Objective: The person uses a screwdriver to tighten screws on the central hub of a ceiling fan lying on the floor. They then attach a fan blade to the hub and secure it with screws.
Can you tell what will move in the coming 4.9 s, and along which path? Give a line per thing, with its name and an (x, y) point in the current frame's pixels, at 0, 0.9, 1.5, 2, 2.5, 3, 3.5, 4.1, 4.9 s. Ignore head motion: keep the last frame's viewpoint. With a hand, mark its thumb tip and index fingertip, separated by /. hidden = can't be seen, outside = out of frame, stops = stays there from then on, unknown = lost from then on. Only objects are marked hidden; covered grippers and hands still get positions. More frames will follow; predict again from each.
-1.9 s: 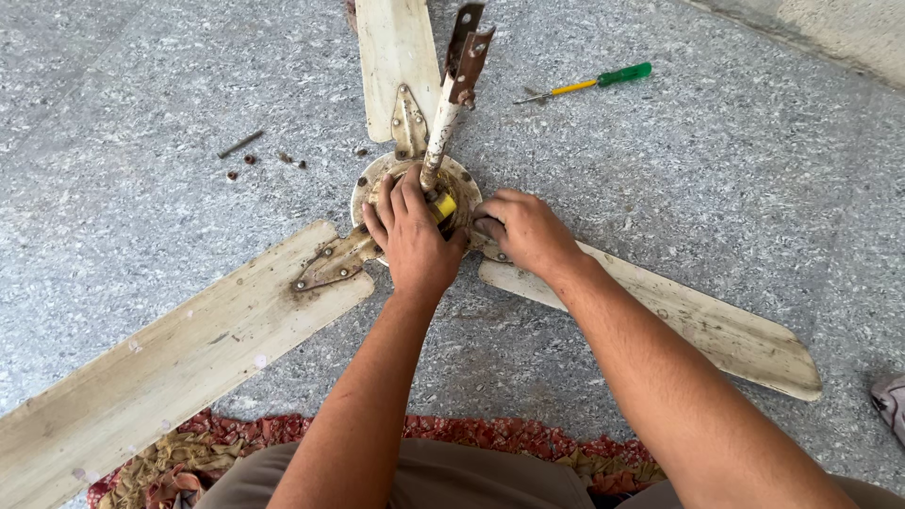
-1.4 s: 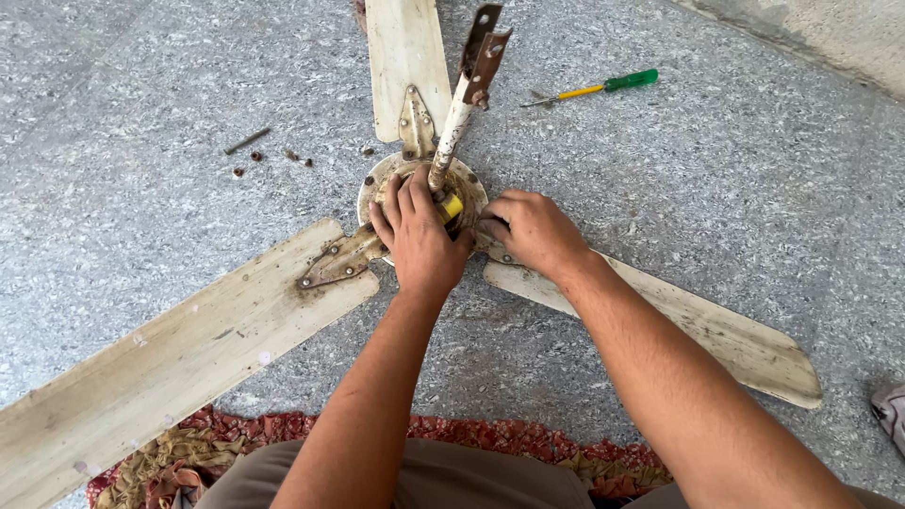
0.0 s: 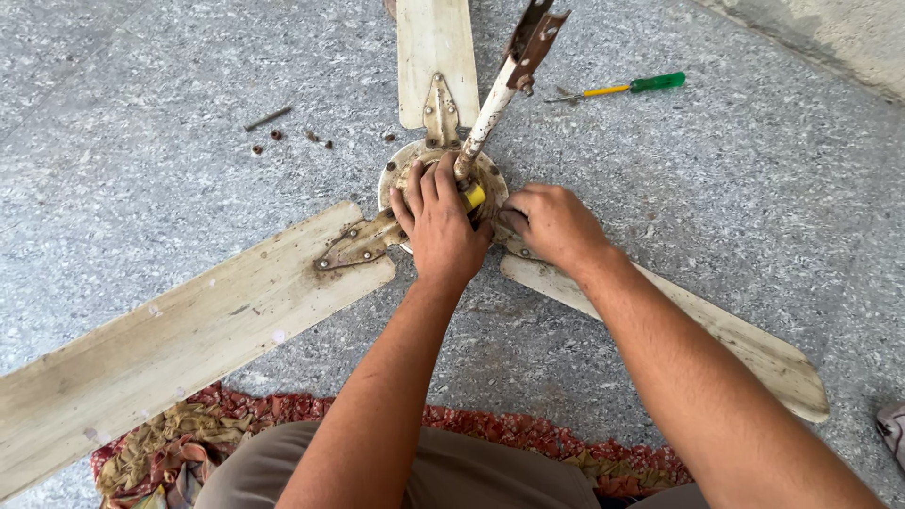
small dark screw: hidden hidden hidden hidden hidden hidden hidden (515, 208) (553, 210)
right hand: (500, 221)/(505, 210) (502, 222)/(499, 212) (507, 224)/(507, 210) (499, 226)/(501, 213) (496, 220)/(509, 209) (505, 224)/(510, 212) (501, 225)/(510, 215) (504, 224)/(505, 199) (528, 213)/(531, 203)

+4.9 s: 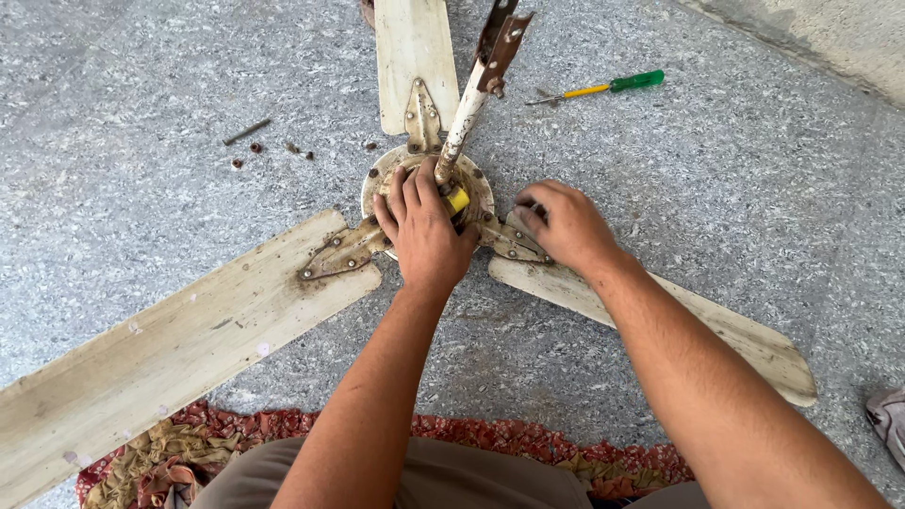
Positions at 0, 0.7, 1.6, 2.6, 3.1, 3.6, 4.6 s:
screwdriver with green handle and yellow shaft: (607, 86) (607, 86) (607, 86) (607, 86) (607, 86) (605, 135) (564, 204)
small dark screw: (537, 211) hidden (509, 215) (496, 218) stops
left hand: (474, 233)/(429, 161) (475, 234)/(429, 163) (476, 232)/(429, 162) (478, 229)/(432, 160) (476, 233)/(427, 166) (475, 237)/(426, 167) (469, 233)/(408, 157)
right hand: (514, 214)/(516, 205) (488, 220)/(490, 210) (490, 224)/(492, 213) (539, 169)/(549, 151) (585, 116)/(581, 78) (588, 133)/(576, 124) (568, 217)/(539, 201)

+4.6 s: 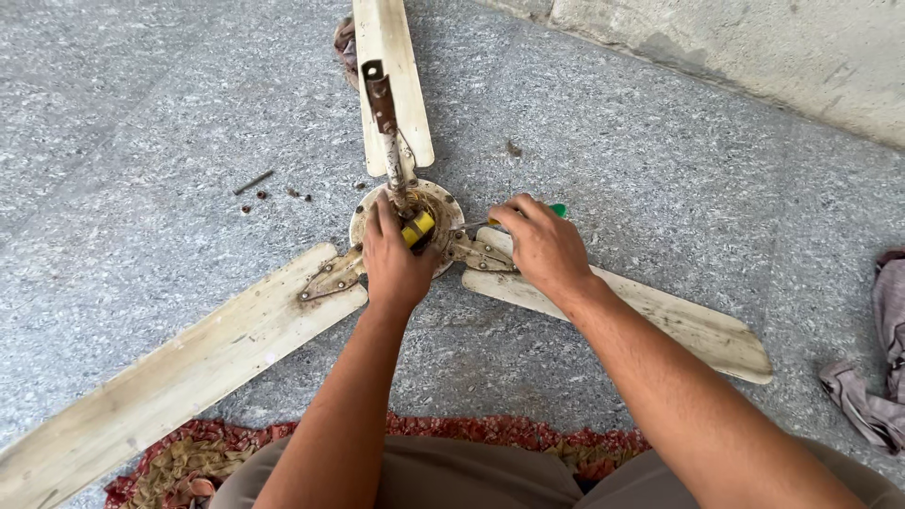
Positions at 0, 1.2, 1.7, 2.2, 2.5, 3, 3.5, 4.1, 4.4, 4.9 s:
screwdriver with green handle and yellow shaft: (512, 218) (499, 200) (522, 187) (510, 192) (507, 188) (499, 191) (495, 195) (495, 196) (489, 194) (487, 196)
left hand: (437, 252)/(376, 192) (438, 249)/(447, 246) (438, 241)/(443, 228) (433, 240)/(384, 203) (449, 252)/(390, 190) (449, 255)/(395, 189) stops
right hand: (520, 229)/(493, 218) (542, 174)/(578, 143) (554, 154)/(570, 117) (526, 162)/(534, 126) (521, 159)/(531, 123) (511, 163)/(519, 130) (499, 165)/(510, 133) (498, 163)/(509, 132) (492, 163)/(500, 132) (495, 160)/(491, 132)

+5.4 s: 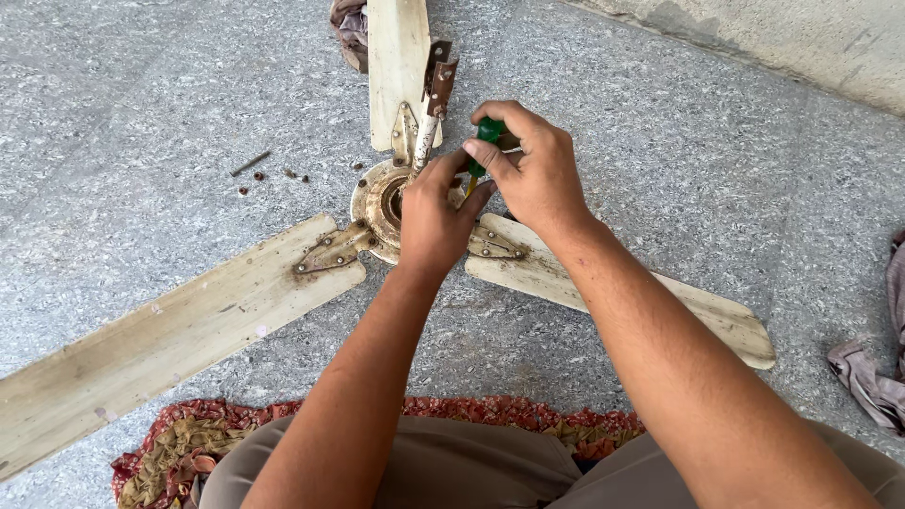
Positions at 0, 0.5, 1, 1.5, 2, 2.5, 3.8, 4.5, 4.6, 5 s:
left hand: (487, 190)/(469, 156) (482, 177)/(479, 152) (488, 181)/(474, 162) (485, 179)/(475, 173) (481, 177)/(484, 152) (485, 174)/(480, 154) (485, 167)/(483, 142) (478, 173)/(485, 150) (483, 174)/(484, 145) (482, 170)/(480, 158)
right hand: (467, 145)/(473, 120) (473, 146)/(478, 111) (467, 152)/(473, 124) (463, 155)/(477, 134) (473, 151)/(480, 133) (463, 150)/(486, 136) (469, 138)/(482, 107) (467, 145)/(498, 130) (466, 147)/(500, 131) (461, 148)/(475, 112)

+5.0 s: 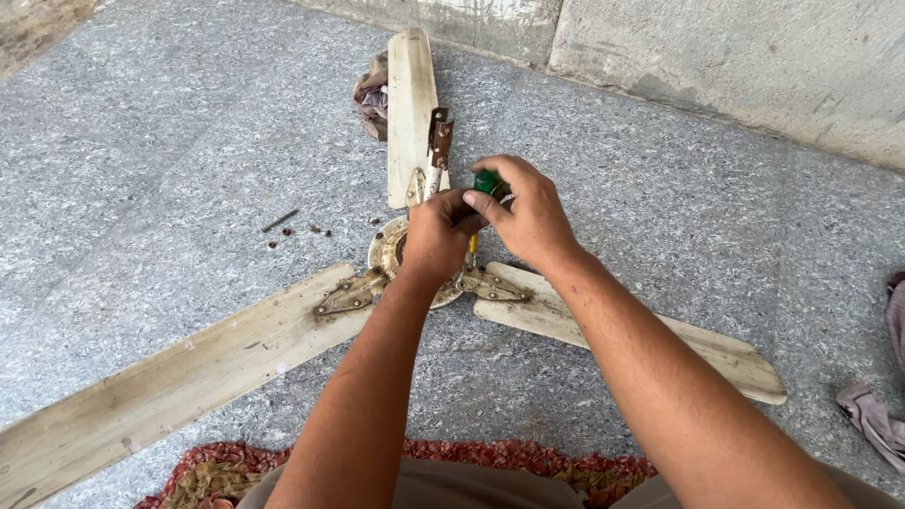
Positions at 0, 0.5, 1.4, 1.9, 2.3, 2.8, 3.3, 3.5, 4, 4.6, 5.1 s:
left hand: (484, 216)/(481, 206) (485, 219)/(487, 188) (489, 229)/(475, 228) (476, 226)/(478, 222) (494, 231)/(485, 217) (493, 230)/(483, 222) (488, 234)/(482, 236) (487, 234)/(479, 238) (489, 234)/(482, 225) (493, 228)/(499, 225) (489, 230)/(492, 238)
right hand: (463, 198)/(474, 168) (466, 204)/(492, 186) (471, 211)/(492, 193) (461, 210)/(466, 190) (469, 203)/(472, 190) (470, 207)/(478, 191) (466, 217)/(469, 206) (466, 214)/(471, 203) (468, 210)/(475, 189) (467, 217)/(472, 203) (465, 214)/(473, 202)

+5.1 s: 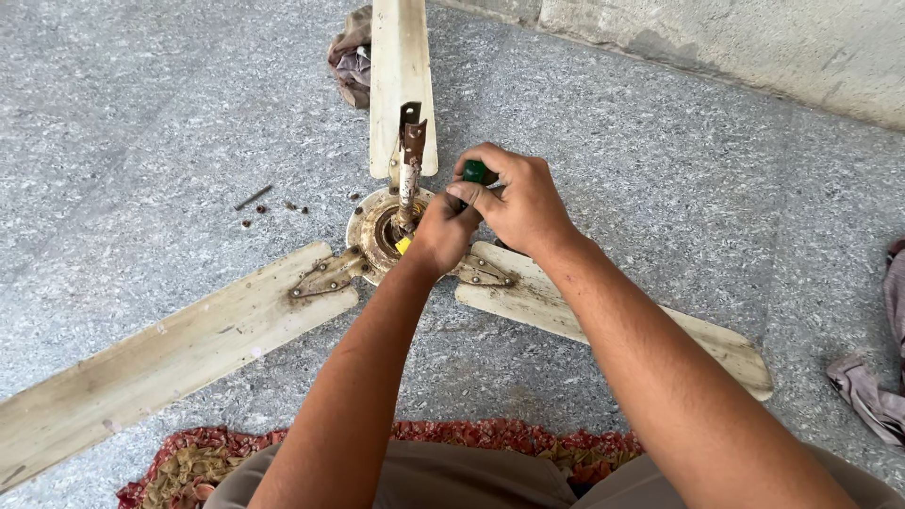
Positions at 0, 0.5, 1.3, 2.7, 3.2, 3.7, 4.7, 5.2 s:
left hand: (479, 204)/(483, 213) (441, 241)/(412, 233) (438, 264)/(392, 191) (439, 254)/(383, 206) (438, 255)/(385, 208) (438, 256)/(385, 202) (439, 256)/(383, 202) (439, 248)/(376, 201)
right hand: (450, 189)/(459, 176) (458, 188)/(463, 175) (466, 185)/(464, 166) (469, 180)/(473, 159) (473, 131)/(462, 160) (467, 132)/(476, 175) (477, 132)/(481, 175) (463, 146)/(459, 189)

